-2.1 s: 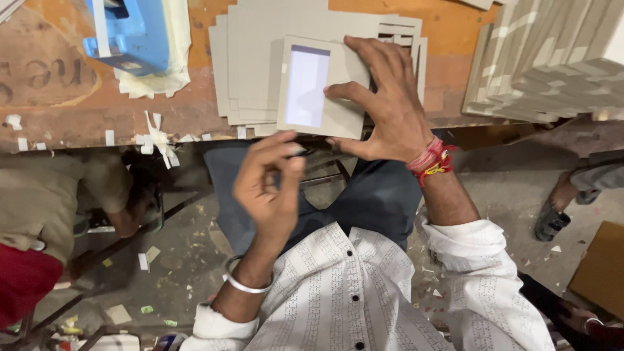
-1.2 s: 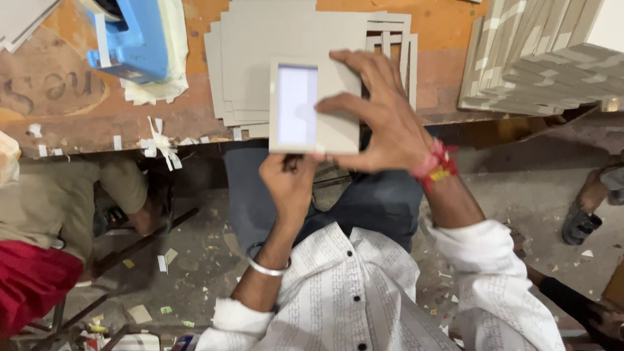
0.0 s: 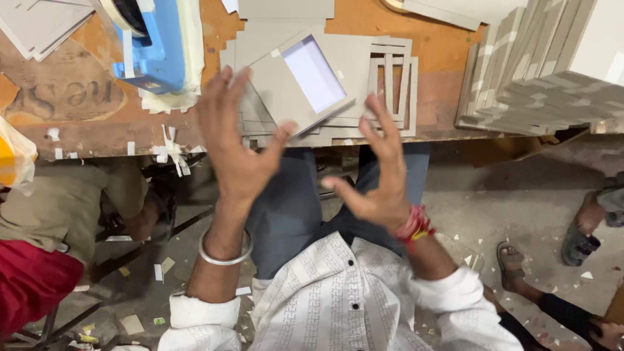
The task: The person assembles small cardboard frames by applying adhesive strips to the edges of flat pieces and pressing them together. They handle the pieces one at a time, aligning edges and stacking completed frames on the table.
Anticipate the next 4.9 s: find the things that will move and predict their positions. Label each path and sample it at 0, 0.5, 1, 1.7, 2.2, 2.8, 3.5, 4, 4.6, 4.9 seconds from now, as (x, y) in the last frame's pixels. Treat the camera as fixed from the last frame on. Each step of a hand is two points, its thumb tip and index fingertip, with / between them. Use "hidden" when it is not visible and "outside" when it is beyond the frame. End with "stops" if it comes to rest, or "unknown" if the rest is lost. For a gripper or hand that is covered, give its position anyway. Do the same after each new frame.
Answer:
grey cardboard box frame with window: (297, 83) (284, 89) (285, 85) (283, 78) (278, 84) (286, 104) (292, 113) (316, 196) (312, 54) (312, 54)
short strip of white tape: hidden hidden hidden (70, 40) (145, 93) (219, 146) (231, 142) (229, 159) (290, 176) (302, 168)
left hand: (288, 119)/(243, 71) (291, 137)/(273, 100) (277, 130)/(264, 97) (78, 72)/(94, 84) (73, 76)/outside (263, 156)/(217, 141) (278, 154)/(226, 143) (303, 180)/(233, 157) (318, 193)/(288, 172) (326, 185)/(299, 164)
right hand: (317, 185)/(356, 121) (298, 138)/(271, 70) (299, 135)/(281, 86) (300, 129)/(285, 80) (294, 132)/(277, 81) (300, 151)/(282, 103) (308, 162)/(294, 115) (359, 253)/(325, 193) (345, 139)/(381, 93) (315, 121)/(325, 83)

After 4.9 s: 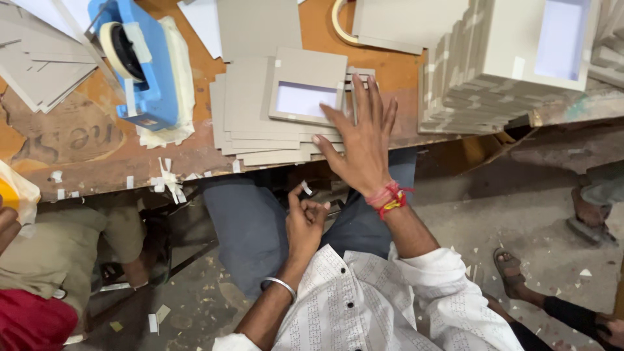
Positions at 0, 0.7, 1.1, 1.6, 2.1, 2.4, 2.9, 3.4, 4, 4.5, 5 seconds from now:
grey cardboard box frame with window: (308, 86) (580, 51) (537, 32) stops
flat die-cut cardboard blank, grey and white: (255, 93) (255, 93) (255, 93) (255, 93) (255, 93) (255, 93) (255, 93) (255, 93) (255, 93) (294, 96) (288, 93)
short strip of white tape: (306, 187) (308, 187) (313, 188) (310, 203) (307, 219) (291, 192) (286, 192) (275, 197) (221, 169) (226, 126) (202, 137)
left hand: (328, 203)/(304, 184) (327, 201)/(308, 183) (330, 201)/(313, 184) (337, 220)/(311, 194) (325, 226)/(303, 218) (303, 196)/(297, 199) (296, 196)/(289, 196) (285, 201)/(276, 198) (246, 173)/(217, 165) (266, 138)/(220, 122) (243, 139)/(201, 130)
right hand: (317, 139)/(324, 107) (577, 101)/(591, 86) (571, 218)/outside (321, 187)/(343, 147) (348, 137)/(350, 128) (352, 145)/(350, 139) (350, 149)/(345, 127) (341, 149)/(343, 135) (341, 142)/(342, 137) (345, 138)/(342, 128) (340, 147)/(340, 146)

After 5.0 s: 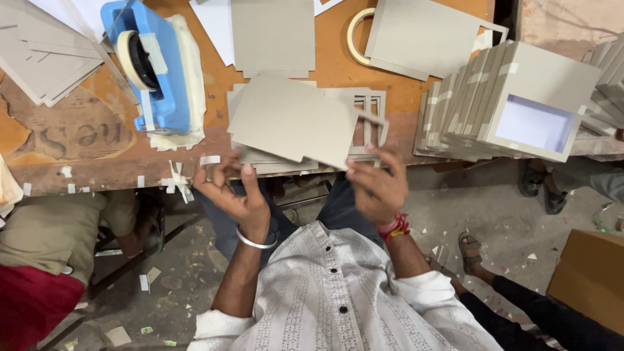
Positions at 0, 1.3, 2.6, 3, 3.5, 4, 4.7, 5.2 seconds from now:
flat die-cut cardboard blank, grey and white: (302, 122) (352, 256) (281, 106) (283, 109) (283, 114) (280, 117) (280, 115) (285, 105)
short strip of white tape: (210, 160) (359, 221) (237, 136) (233, 129) (228, 132) (267, 185) hidden hidden
left hand: (252, 162)/(207, 151) (326, 287)/(356, 217) (282, 163)/(227, 136) (291, 161)/(226, 126) (289, 164)/(221, 131) (267, 180)/(254, 171) (279, 167)/(240, 137) (285, 164)/(259, 132)
right hand: (347, 172)/(348, 173) (373, 217)/(369, 217) (288, 172)/(291, 151) (287, 167)/(287, 153) (284, 170)/(280, 155) (282, 166)/(281, 153) (277, 168)/(278, 150) (286, 171)/(281, 153)

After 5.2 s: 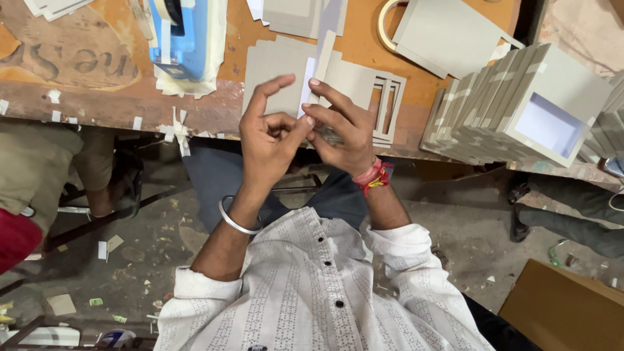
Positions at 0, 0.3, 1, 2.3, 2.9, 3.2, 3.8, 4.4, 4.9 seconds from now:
flat die-cut cardboard blank, grey and white: (322, 60) (323, 55) (344, 68) (346, 74) (352, 72) (347, 77) (350, 79) (349, 81) (355, 96)
short strip of white tape: hidden hidden hidden hidden (169, 40) (169, 33) (172, 75) (117, 43) hidden
left hand: (308, 120)/(289, 83) (299, 125)/(274, 95) (275, 140)/(260, 122) (323, 144)/(323, 136) (153, 32)/(142, 29) (166, 35)/(166, 36) (179, 70)/(162, 63) (165, 75)/(112, 54) (384, 271)/(389, 266)
right hand: (307, 128)/(308, 106) (310, 127)/(307, 105) (334, 145)/(344, 129) (320, 144)/(328, 133) (320, 145)/(329, 132) (316, 145)/(326, 132) (310, 147)/(319, 136) (319, 144)/(330, 133) (340, 156)/(350, 144)

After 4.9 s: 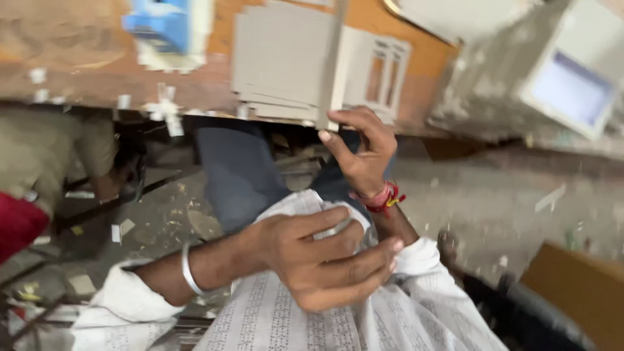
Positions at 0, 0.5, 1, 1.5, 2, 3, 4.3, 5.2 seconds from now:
flat die-cut cardboard blank, grey and white: (334, 63) (384, 149) (383, 156) (381, 162) (366, 188) (355, 183) (349, 183) (290, 56)
left hand: (374, 254)/(378, 249) (379, 234)/(390, 230) (391, 242)/(398, 231) (394, 243)/(394, 235) (385, 245)/(395, 249) (370, 241)/(378, 251) (363, 229)/(382, 237) (276, 137)/(207, 101)
right hand: (327, 133)/(336, 118) (415, 250)/(391, 228) (391, 255)/(390, 232) (392, 258)/(389, 237) (397, 263)/(390, 242) (398, 254)/(384, 238) (422, 236)/(373, 226) (294, 125)/(289, 97)

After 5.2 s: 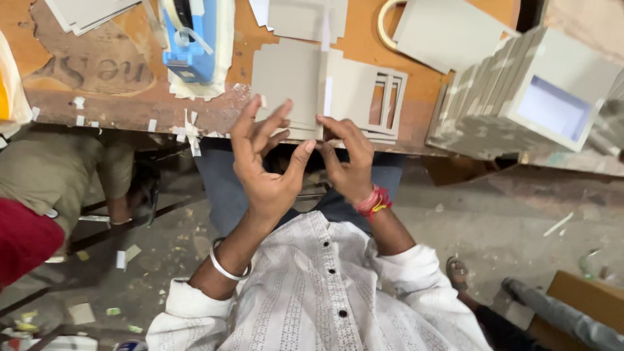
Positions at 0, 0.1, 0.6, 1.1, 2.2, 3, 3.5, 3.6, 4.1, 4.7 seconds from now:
flat die-cut cardboard blank, grey and white: (326, 78) (324, 81) (329, 75) (328, 73) (329, 71) (332, 68) (328, 66) (329, 66) (292, 66) (365, 109)
short strip of white tape: (262, 101) (271, 98) (272, 89) (273, 98) (291, 97) hidden hidden hidden hidden hidden
left hand: (309, 143)/(258, 105) (309, 138)/(263, 99) (311, 133)/(266, 89) (313, 134)/(268, 97) (311, 134)/(287, 98) (308, 136)/(290, 110) (325, 118)/(309, 86) (323, 116)/(308, 89) (281, 121)/(255, 94) (313, 154)/(302, 119)
right hand: (321, 137)/(322, 111) (316, 137)/(320, 113) (311, 134)/(321, 116) (313, 132)/(319, 116) (312, 135)/(316, 115) (313, 140)/(324, 118) (322, 133)/(327, 109) (321, 134)/(330, 105) (328, 151)/(351, 126) (355, 134)/(378, 110)

